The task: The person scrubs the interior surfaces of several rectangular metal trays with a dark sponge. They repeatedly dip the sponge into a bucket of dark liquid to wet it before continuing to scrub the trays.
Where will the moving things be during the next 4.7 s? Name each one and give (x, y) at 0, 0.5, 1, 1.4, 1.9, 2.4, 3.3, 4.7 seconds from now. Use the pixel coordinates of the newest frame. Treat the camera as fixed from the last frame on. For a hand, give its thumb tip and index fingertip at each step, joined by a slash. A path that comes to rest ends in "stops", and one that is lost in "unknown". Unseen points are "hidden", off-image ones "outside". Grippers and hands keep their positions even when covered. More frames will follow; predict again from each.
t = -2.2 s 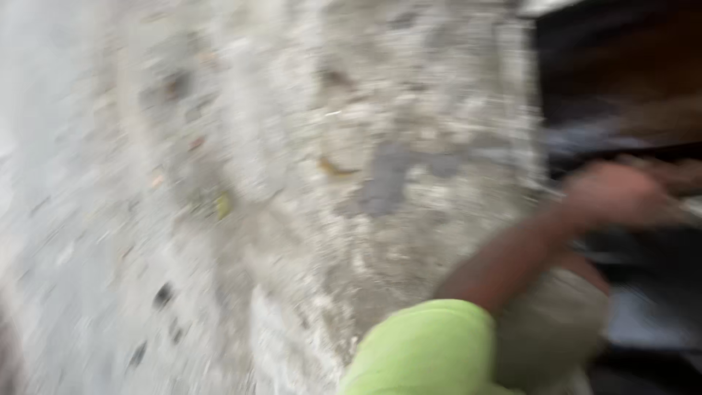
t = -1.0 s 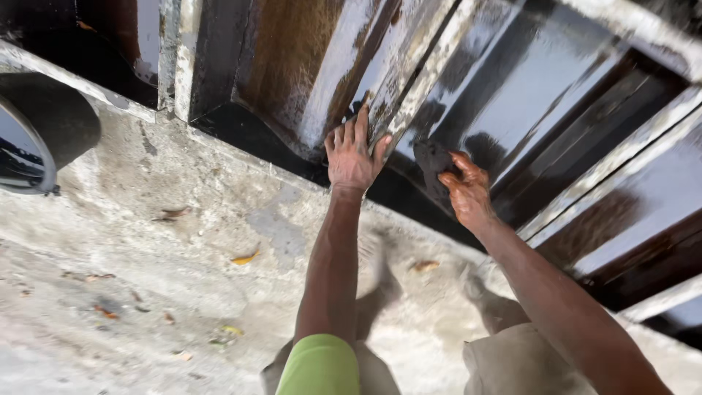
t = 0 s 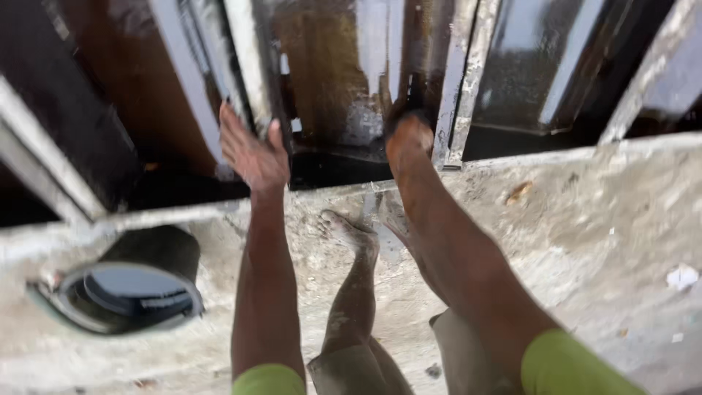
dark sponge: (404, 123) (387, 97) (349, 101) (292, 130) (282, 48) outside (319, 149) (302, 186)
left hand: (277, 132)/(223, 118) (273, 132)/(225, 118) (270, 135)/(224, 122) (266, 140)/(224, 127) (267, 139)/(226, 125) (268, 142)/(227, 128) stops
right hand: (385, 142)/(406, 134) (388, 105)/(397, 84) (339, 121)/(336, 116) (284, 135)/(279, 135) (294, 82)/(278, 59) outside (325, 169)/(316, 166) (312, 191)/(293, 194)

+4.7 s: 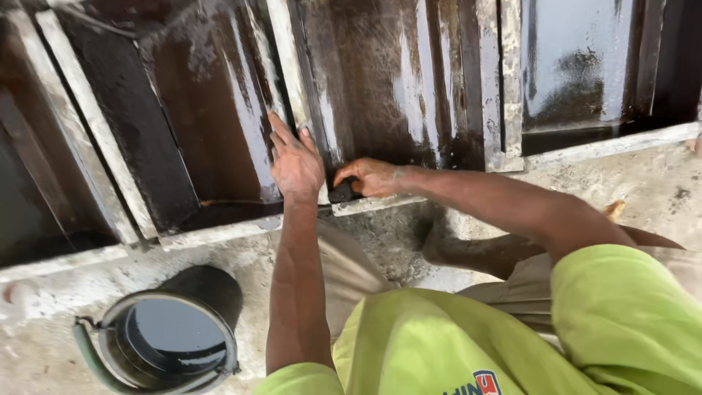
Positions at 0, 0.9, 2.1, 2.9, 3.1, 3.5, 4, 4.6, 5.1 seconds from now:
dark sponge: (343, 190) (419, 173) (453, 142) outside outside outside (482, 130) outside (418, 161)
right hand: (354, 196)/(333, 199) (417, 183)/(402, 184) (438, 166)/(435, 159) (461, 50)/(451, 30) outside (430, 9)/outside (467, 142)/(463, 145) (449, 71)/(446, 68) (420, 185)/(410, 173)

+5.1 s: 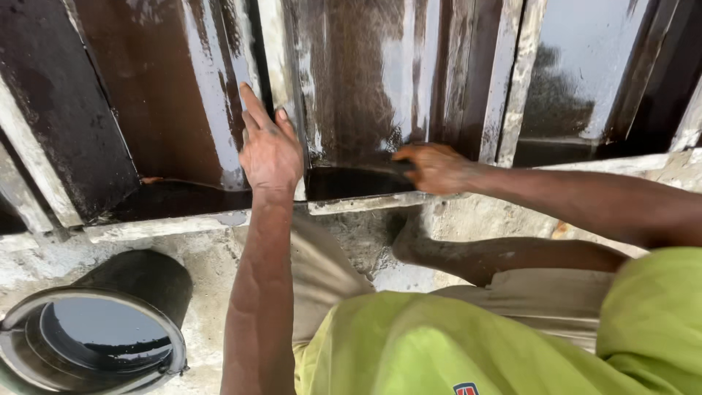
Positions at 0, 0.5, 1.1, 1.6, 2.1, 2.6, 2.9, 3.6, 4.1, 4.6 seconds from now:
dark sponge: (408, 165) (441, 161) (315, 167) (319, 13) outside outside (320, 124) (313, 145) (316, 163) (309, 102)
right hand: (407, 192)/(397, 176) (433, 191)/(440, 199) (319, 180)/(321, 180) (317, 60)/(303, 9) outside outside (321, 142)/(314, 104) (323, 160)/(313, 144) (316, 162)/(317, 152) (312, 122)/(307, 100)

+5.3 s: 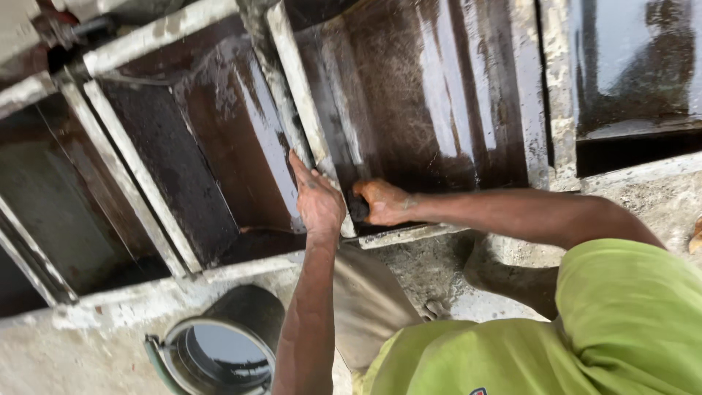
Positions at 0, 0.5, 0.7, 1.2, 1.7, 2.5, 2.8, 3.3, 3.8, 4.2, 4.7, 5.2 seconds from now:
dark sponge: (359, 206) (368, 213) (365, 195) (348, 108) (423, 30) (397, 32) (325, 46) (335, 17) (315, 18) (346, 4) outside outside
right hand: (366, 227)/(358, 211) (371, 218)/(362, 226) (376, 211)/(365, 218) (362, 139)/(347, 125) (428, 68)/(427, 68) (396, 67)/(385, 53) (331, 53)/(325, 40) (331, 6)/(334, 4) (331, 4)/(333, 17) outside outside outside/(485, 6)

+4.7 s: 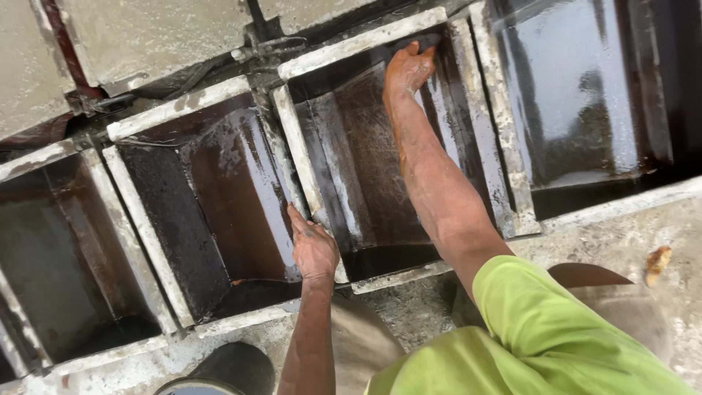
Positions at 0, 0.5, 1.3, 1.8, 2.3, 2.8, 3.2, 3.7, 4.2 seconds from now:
dark sponge: (421, 50) (429, 56) (453, 82) (388, 92) (348, 194) (459, 225) (426, 69) (449, 215) (423, 183)
left hand: (315, 233)/(287, 216) (318, 231)/(290, 215) (314, 230)/(286, 213) (318, 233)/(289, 216) (326, 234)/(299, 216) (320, 232)/(291, 213) (318, 234)/(286, 213) (313, 229)/(284, 215) (208, 317)/(163, 334)
right hand: (423, 39)/(439, 44) (446, 78)/(448, 88) (469, 123)/(471, 127) (399, 114)/(384, 98) (359, 217)/(345, 210) (483, 249)/(485, 242) (425, 86)/(418, 74) (440, 235)/(431, 238) (434, 182)/(415, 168)

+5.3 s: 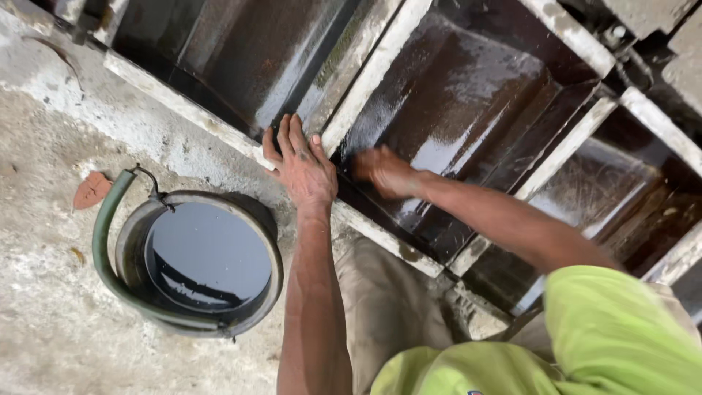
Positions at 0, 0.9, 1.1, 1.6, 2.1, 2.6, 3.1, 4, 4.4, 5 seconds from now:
dark sponge: (360, 168) (351, 163) (385, 157) (391, 146) (395, 145) (397, 150) (373, 137) (475, 56) (420, 54) (484, 65)
right hand: (390, 180)/(367, 164) (359, 186)/(349, 187) (403, 176)/(384, 182) (416, 174)/(382, 181) (389, 205)/(382, 206) (400, 185)/(378, 165) (366, 165)/(364, 140) (458, 72)/(452, 59) (420, 71)/(417, 47) (457, 95)/(458, 91)

